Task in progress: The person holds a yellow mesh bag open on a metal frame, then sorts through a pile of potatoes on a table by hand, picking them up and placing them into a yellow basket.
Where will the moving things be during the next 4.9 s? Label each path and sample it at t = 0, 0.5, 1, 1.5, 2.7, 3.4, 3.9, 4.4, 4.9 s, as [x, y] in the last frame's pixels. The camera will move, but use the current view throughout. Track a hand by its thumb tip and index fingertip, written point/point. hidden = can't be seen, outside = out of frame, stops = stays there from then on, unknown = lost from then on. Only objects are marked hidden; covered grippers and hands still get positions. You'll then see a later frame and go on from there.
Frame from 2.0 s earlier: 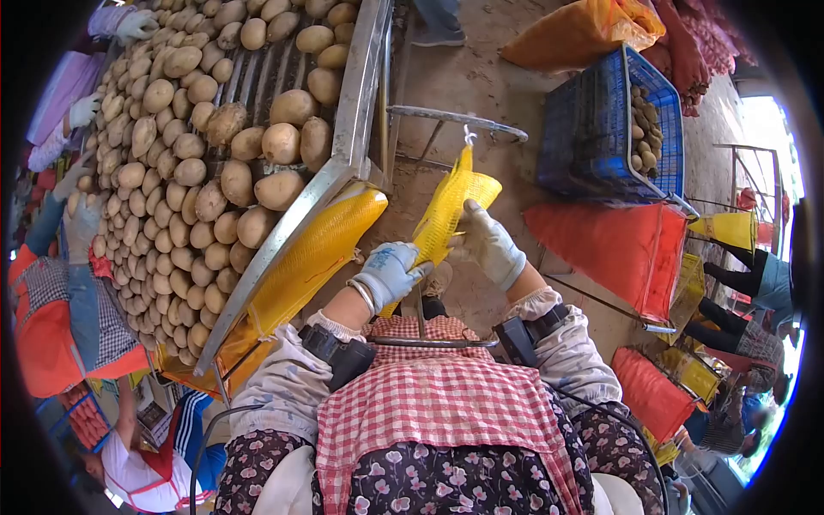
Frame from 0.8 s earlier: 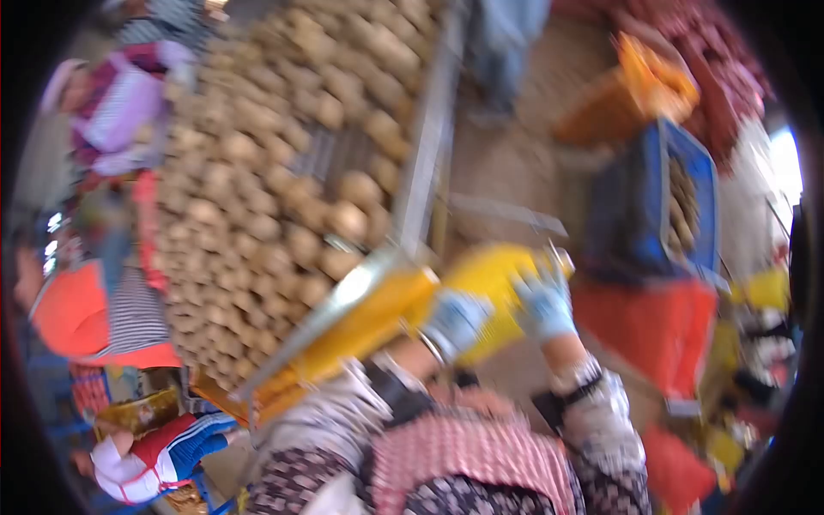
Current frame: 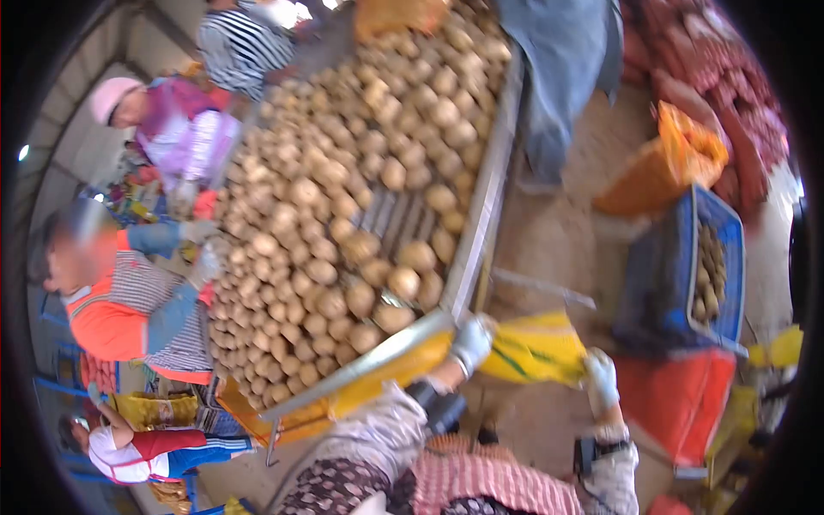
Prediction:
yellow mesh bag: [534, 350] [536, 330] [537, 331] [541, 334] [539, 330] [530, 318] [526, 318] [543, 325] [524, 320]
left hand: [490, 327]/[493, 328] [479, 294]/[471, 286] [477, 282]/[480, 281] [487, 291]/[488, 289] [487, 292]/[493, 286] [485, 299]/[494, 291] [474, 351]/[473, 340] [507, 336]/[521, 304] [491, 356]/[503, 331]
right hand: [584, 359]/[578, 360] [575, 328]/[569, 331] [566, 336]/[562, 339] [559, 352]/[553, 353] [578, 346]/[574, 345] [578, 322]/[583, 328] [569, 345]/[568, 340] stops

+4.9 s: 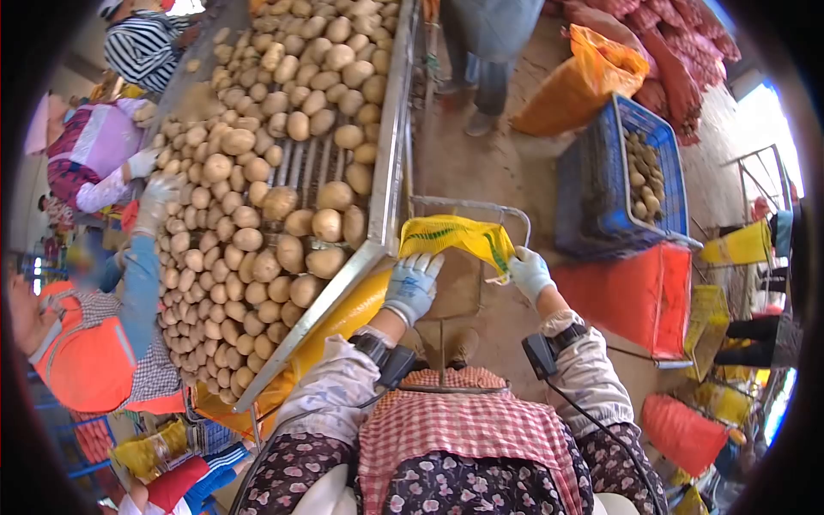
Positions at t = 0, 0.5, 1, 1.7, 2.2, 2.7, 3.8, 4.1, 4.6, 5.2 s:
yellow mesh bag: [458, 239] [471, 238] [467, 246] [471, 235] [465, 236] [462, 238] [462, 243] [459, 242] [454, 250] [455, 276]
left hand: [434, 281]/[440, 254] [454, 258]/[449, 246] [492, 272]/[483, 255] [487, 249]/[490, 241] [485, 284]/[491, 272] [486, 278]/[479, 257] [467, 285]/[461, 275] [458, 293]/[455, 280] [435, 315]/[432, 307] [444, 391]/[452, 339]
right hand: [509, 259]/[509, 253] [510, 259]/[508, 255] [524, 236]/[519, 242] [526, 199]/[523, 205] [523, 201]/[521, 203] [518, 232]/[518, 229] [513, 220]/[508, 226] [513, 208]/[509, 215] [497, 240]/[502, 236] [485, 325]/[486, 323]

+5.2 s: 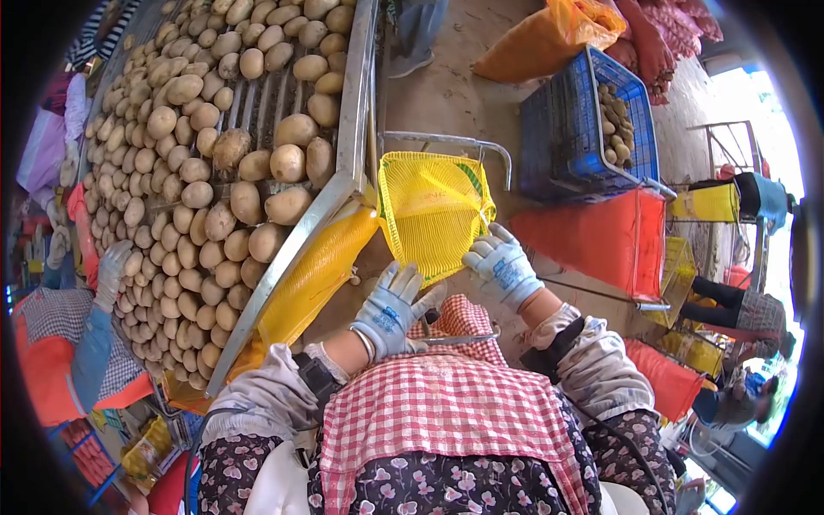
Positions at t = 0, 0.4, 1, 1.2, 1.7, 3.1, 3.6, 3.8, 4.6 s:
yellow mesh bag: [434, 212] [429, 213] [437, 199] [441, 195] [445, 198] [442, 181] [446, 181] [443, 186] [437, 197]
left hand: [432, 342]/[435, 283] [414, 326]/[411, 268] [406, 174]/[374, 140] [400, 167]/[369, 138] [376, 167]/[370, 168] [365, 143]/[370, 145] [364, 139]/[370, 149] [369, 134]/[373, 145] [421, 238]/[405, 228]
right hand: [471, 265]/[472, 263] [459, 277]/[458, 270] [472, 256]/[475, 248] [487, 255]/[489, 245] [518, 240]/[519, 230] [508, 189]/[510, 190] [520, 143]/[513, 147] [508, 149]/[508, 155] [500, 220]/[497, 206]

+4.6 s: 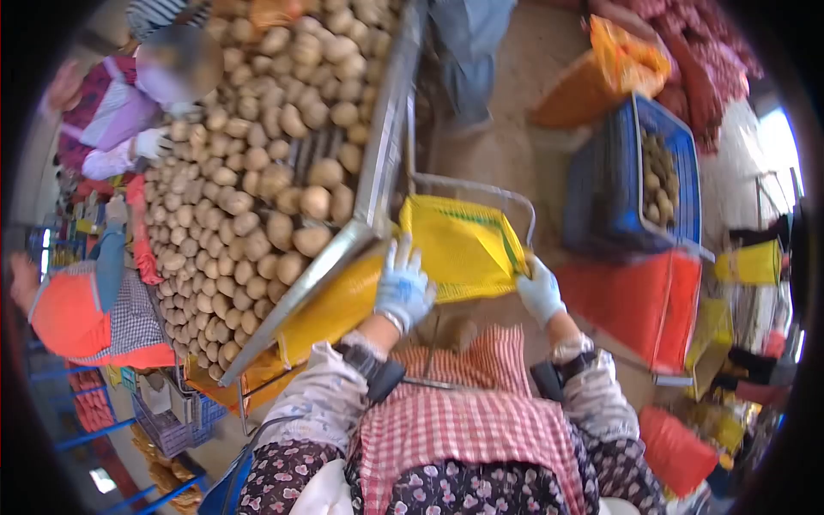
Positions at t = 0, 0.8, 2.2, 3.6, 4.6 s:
yellow mesh bag: [463, 247] [452, 248] [448, 266] stops
left hand: [433, 287]/[422, 275] [411, 382]/[435, 345] [399, 340]/[395, 324] [238, 279]/[216, 262] [238, 293]/[217, 265]
right hand: [517, 277]/[517, 262] [452, 337]/[457, 327] [460, 352]/[466, 341] [340, 263]/[327, 223] [314, 185]/[336, 151]

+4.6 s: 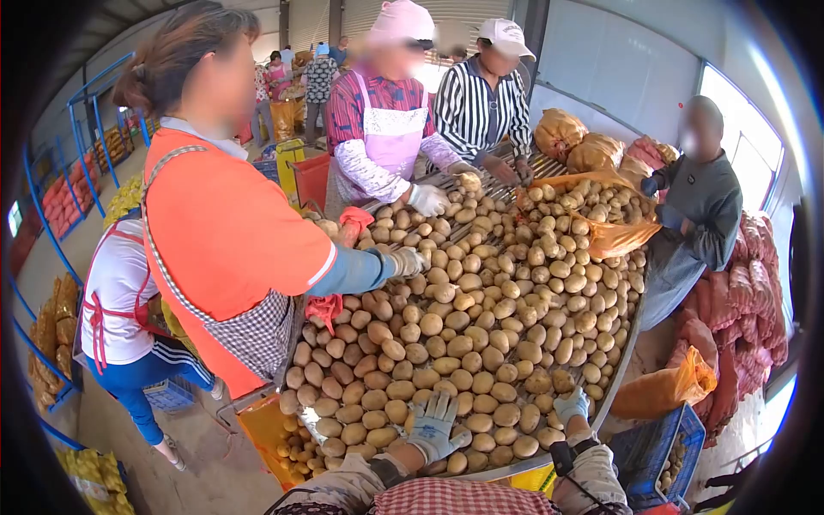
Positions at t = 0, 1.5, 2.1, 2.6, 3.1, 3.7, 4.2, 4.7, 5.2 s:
large oval potato: hidden hidden hidden [568, 406] [557, 397] [542, 403] [544, 398] [546, 392] [548, 386]
smooth tan potato: hidden hidden hidden hidden hidden [533, 347] [536, 331] [547, 344] [559, 357]
oblong tan potato: hidden hidden hidden hidden hidden [497, 356] [497, 356] [508, 359] [517, 362]
left hand: [466, 434]/[453, 398] [456, 417]/[450, 383] [487, 404]/[493, 377] [450, 427]/[458, 402] [450, 431]/[451, 416] [484, 400]/[485, 367] [469, 369]/[466, 345] [477, 296]/[473, 278] [477, 290]/[464, 277]
right hand: [558, 400]/[577, 388] [530, 409]/[536, 400] [540, 403]/[540, 404] [584, 392]/[569, 387] [537, 405]/[544, 387] [535, 399]/[535, 397] [521, 352]/[534, 344] [519, 357]/[528, 339] [574, 360]/[549, 352]

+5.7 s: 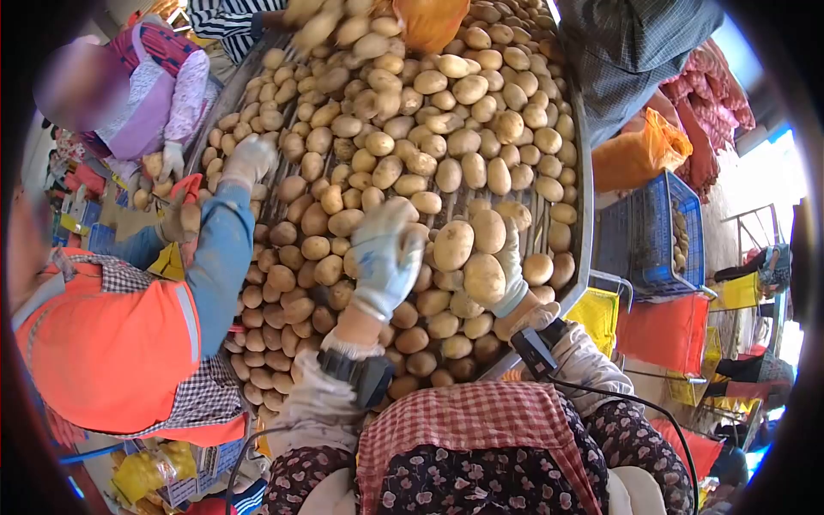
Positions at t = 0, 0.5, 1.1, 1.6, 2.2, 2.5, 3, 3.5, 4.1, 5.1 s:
large oval potato: [484, 278] [557, 305] hidden hidden hidden hidden hidden hidden hidden hidden
smooth tan potato: [488, 232] [575, 261] hidden hidden hidden hidden hidden hidden hidden hidden
oblong tan potato: [453, 245] [540, 267] hidden hidden hidden hidden hidden hidden hidden hidden
large oval potato: hidden hidden [533, 297] [533, 297] [516, 294] [508, 293] [517, 269] [513, 276] [508, 284] [547, 291]
rough tan potato: [512, 215] [512, 215] [512, 215] [512, 215] [512, 215] [512, 215] [511, 223] [502, 242] [508, 238] [566, 241]
plump yellowish potato: hidden hidden hidden hidden hidden hidden hidden hidden [408, 220] [535, 271]
left hand: [420, 235]/[411, 204] [345, 249]/[319, 227] [389, 247]/[374, 221] [406, 222]/[379, 217] [370, 201]/[342, 165] [376, 173]/[363, 144] [415, 265]/[394, 227] [317, 183]/[300, 146] [410, 221]/[398, 202] [426, 331]/[402, 294]
right hand: [511, 216]/[465, 216] [550, 297]/[552, 245] [602, 301]/[600, 292] [569, 286]/[559, 264] [519, 281]/[506, 279] [514, 246]/[475, 254] [516, 234]/[511, 212] [504, 249]/[507, 230] [534, 234]/[482, 239] [593, 266]/[559, 241]

